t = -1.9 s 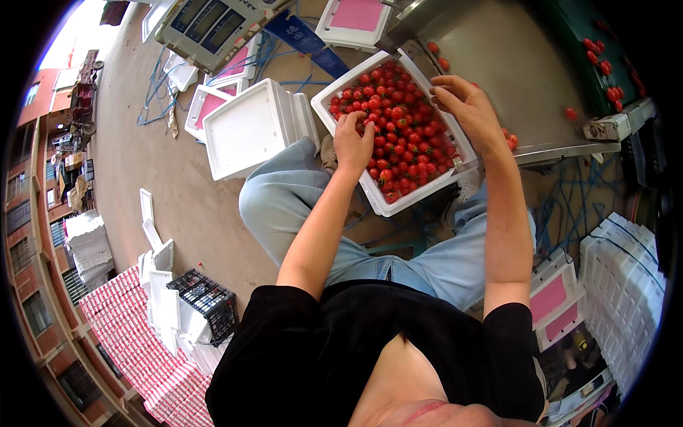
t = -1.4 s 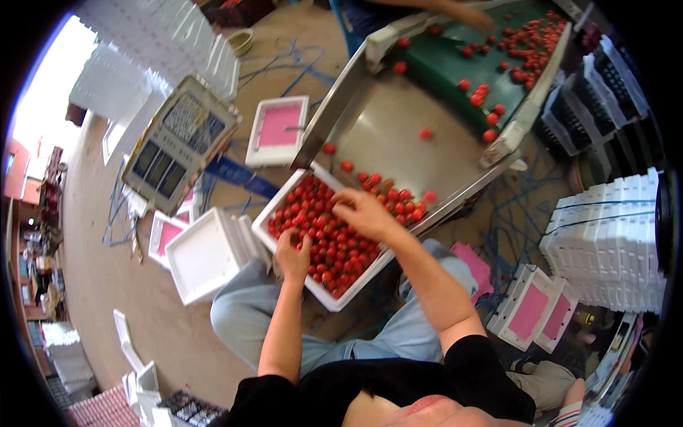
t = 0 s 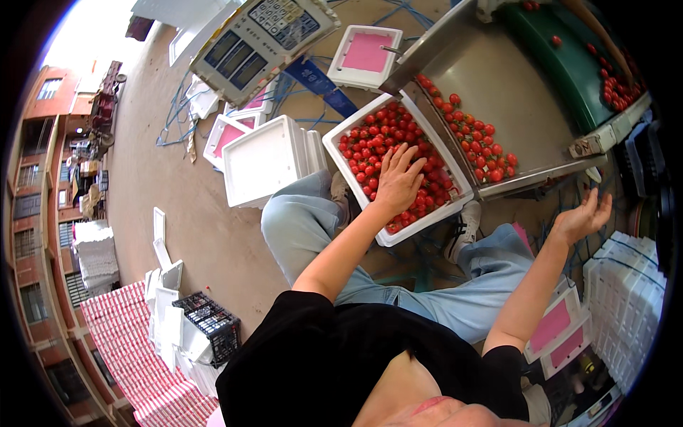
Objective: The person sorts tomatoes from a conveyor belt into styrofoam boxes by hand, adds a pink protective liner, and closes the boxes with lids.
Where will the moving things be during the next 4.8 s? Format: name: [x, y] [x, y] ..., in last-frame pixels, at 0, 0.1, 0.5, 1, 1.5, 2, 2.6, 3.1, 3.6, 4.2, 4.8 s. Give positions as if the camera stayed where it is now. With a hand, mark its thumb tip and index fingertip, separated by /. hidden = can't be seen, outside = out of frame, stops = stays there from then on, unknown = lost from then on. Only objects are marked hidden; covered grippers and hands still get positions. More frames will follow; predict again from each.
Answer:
left hand: [421, 177]/[424, 160] [425, 170]/[428, 155] [398, 154]/[395, 144] [384, 166]/[384, 153] [407, 210]/[417, 198] [343, 117]/[342, 104] [346, 137]/[349, 123] [360, 145]/[360, 129] [351, 132]/[352, 119] [362, 132]/[362, 121] [365, 136]/[362, 123]
right hand: [596, 189]/[607, 192] [598, 187]/[612, 187] [550, 149]/[552, 137] [491, 140]/[498, 119] [464, 141]/[464, 109] [456, 120]/[455, 112] [380, 145]/[380, 118] [444, 95]/[440, 91] [406, 113]/[410, 99] [471, 132]/[473, 112] [468, 128]/[467, 109]

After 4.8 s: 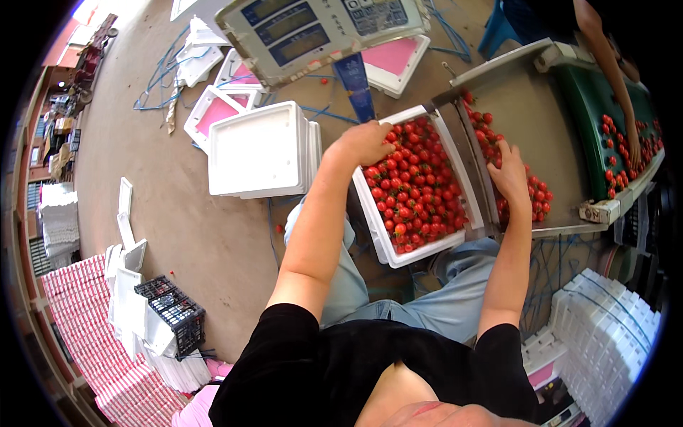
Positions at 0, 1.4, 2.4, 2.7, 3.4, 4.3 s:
right hand: [493, 163]/[497, 146] [500, 152]/[504, 136] [497, 165]/[499, 152] [503, 155]/[506, 149] [483, 138]/[476, 130] [525, 138]/[521, 132]

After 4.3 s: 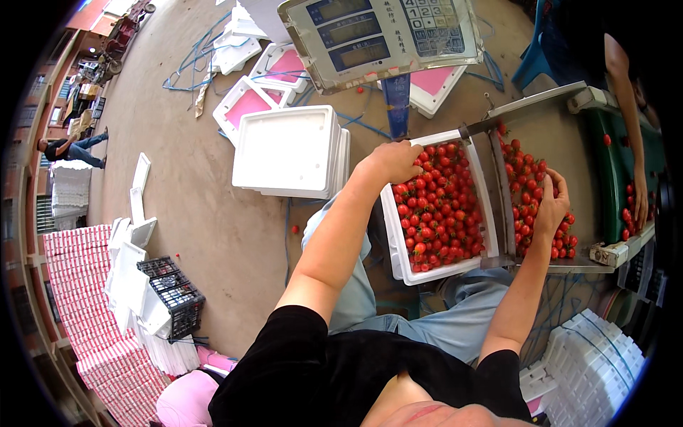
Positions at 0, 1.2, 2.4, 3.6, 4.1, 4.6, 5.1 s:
pink liner sheet: hidden hidden [483, 306] [501, 326] [522, 292] [422, 222] [420, 231]
left hand: [418, 171]/[418, 152] [395, 160]/[393, 140] [382, 234]/[382, 207] [412, 260]/[423, 242] [374, 227]/[360, 205] [336, 187]/[318, 169] [325, 206]/[312, 201]
right hand: [549, 174]/[546, 169] [462, 181]/[465, 171] [476, 299]/[479, 303] [506, 342]/[505, 342] [494, 332]/[502, 324] [394, 223]/[409, 202] [391, 235]/[398, 220]

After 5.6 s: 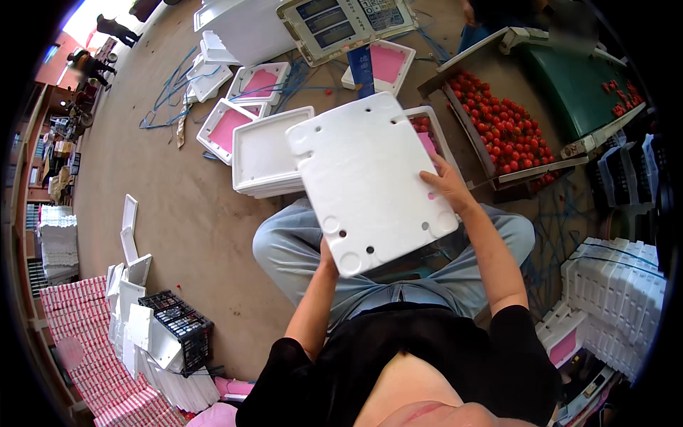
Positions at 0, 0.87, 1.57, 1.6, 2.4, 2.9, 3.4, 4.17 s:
white styrofoam box of tomatoes: [427, 139] [397, 203] [225, 367] [229, 379] [298, 413] [297, 419] stops
white styrofoam lid: [370, 181] [387, 184] [219, 362] [225, 376] [296, 419] stops
left hand: [326, 225]/[348, 216] [367, 204]/[367, 198] [247, 365]/[249, 347] [253, 375]/[253, 357] [320, 412]/[323, 406] [291, 403]/[289, 413] [258, 270]/[244, 261] [383, 106]/[385, 97]
right hand: [411, 173]/[410, 152] [427, 164]/[432, 158] [282, 194]/[274, 188] [284, 197]/[276, 191] [324, 211]/[322, 208] [435, 160]/[430, 157] [455, 174]/[449, 170] [433, 244]/[432, 232]

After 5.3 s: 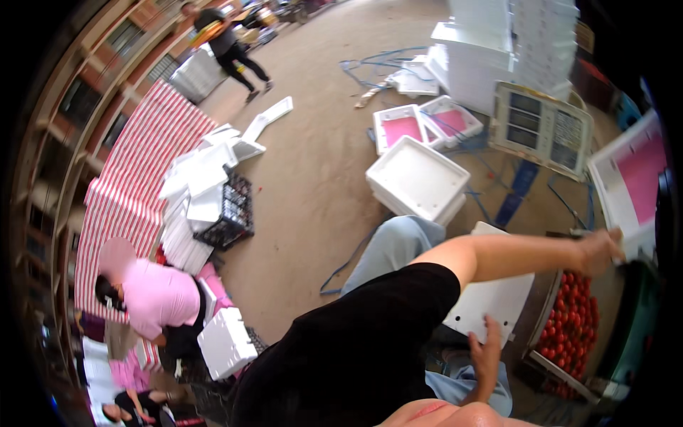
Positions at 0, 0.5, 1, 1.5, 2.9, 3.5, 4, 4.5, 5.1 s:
white styrofoam box with pink lining: [635, 187] [571, 340] [468, 288] [491, 288] [503, 285] [505, 279] stops
metal chute gate with lever: [551, 294] [551, 294] [551, 294] [551, 294] [528, 296] [532, 299] [535, 292] [540, 288] [539, 296]
left hand: [616, 262]/[625, 257] [462, 399]/[477, 400] [426, 273]/[434, 260] [463, 279]/[460, 258] [524, 236]/[537, 224] [529, 234]/[539, 228] stops
right hand: [477, 337]/[495, 319] [530, 397]/[542, 380] [491, 337]/[498, 323] [480, 335]/[485, 345] [490, 329]/[493, 335] [558, 373]/[589, 358] [536, 355]/[576, 328] [532, 294]/[555, 281] [538, 266]/[550, 261]

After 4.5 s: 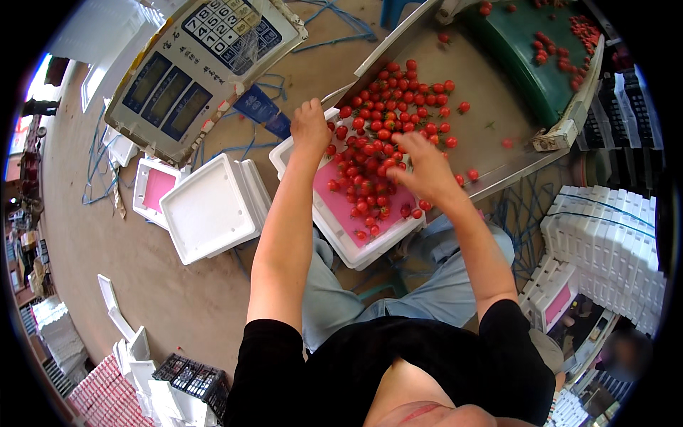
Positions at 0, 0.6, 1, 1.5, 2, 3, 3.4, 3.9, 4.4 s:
metal chute gate with lever: [390, 144] [397, 151] [402, 154] [403, 151] [396, 132] [404, 148] stops
left hand: [320, 123]/[319, 108] [326, 121]/[325, 107] [326, 122]/[323, 106] [325, 124]/[320, 107] [323, 121]/[322, 109] [326, 88]/[321, 70] [315, 104]/[314, 93] [315, 111]/[309, 100] [345, 124]/[342, 110]
right hand: [393, 171]/[397, 133] [365, 140]/[368, 120] [470, 190]/[461, 147] [420, 136]/[429, 108] [354, 148]/[354, 138] [346, 184]/[348, 159] [349, 232]/[340, 213] [350, 265]/[353, 244] [396, 222]/[396, 201]

